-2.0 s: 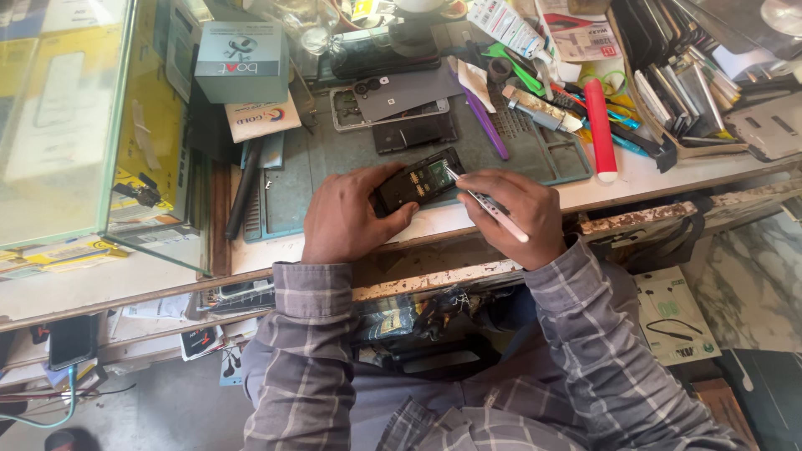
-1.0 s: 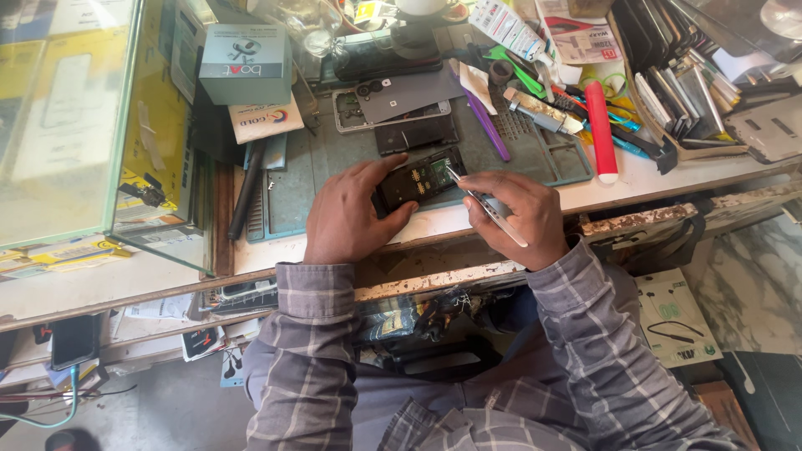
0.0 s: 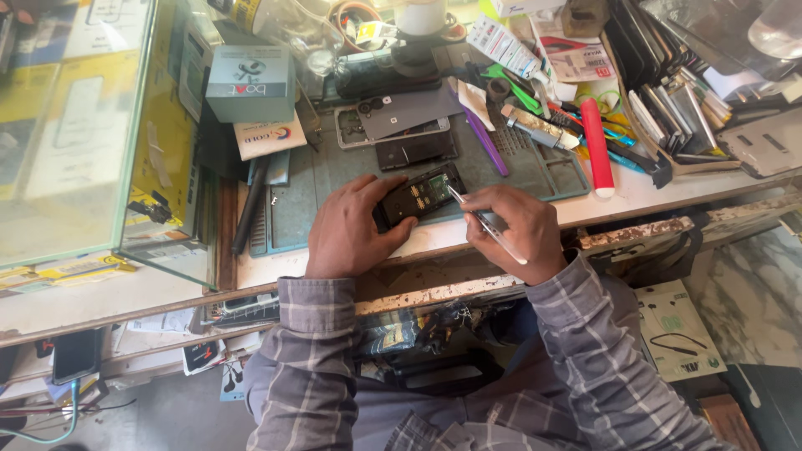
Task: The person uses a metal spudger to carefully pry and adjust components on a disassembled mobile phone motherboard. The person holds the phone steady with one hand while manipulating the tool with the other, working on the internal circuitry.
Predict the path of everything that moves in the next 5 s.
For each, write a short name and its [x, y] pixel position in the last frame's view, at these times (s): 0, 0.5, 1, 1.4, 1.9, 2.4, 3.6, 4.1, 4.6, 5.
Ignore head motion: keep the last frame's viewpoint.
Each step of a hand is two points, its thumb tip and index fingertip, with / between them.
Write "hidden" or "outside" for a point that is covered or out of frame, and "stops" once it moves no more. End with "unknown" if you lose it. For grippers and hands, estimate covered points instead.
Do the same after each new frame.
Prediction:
left hand: [411, 222]/[401, 175] [411, 222]/[400, 175] [418, 225]/[399, 177] [418, 222]/[399, 175] [417, 230]/[399, 179] [416, 226]/[399, 179] [424, 232]/[407, 193] stops

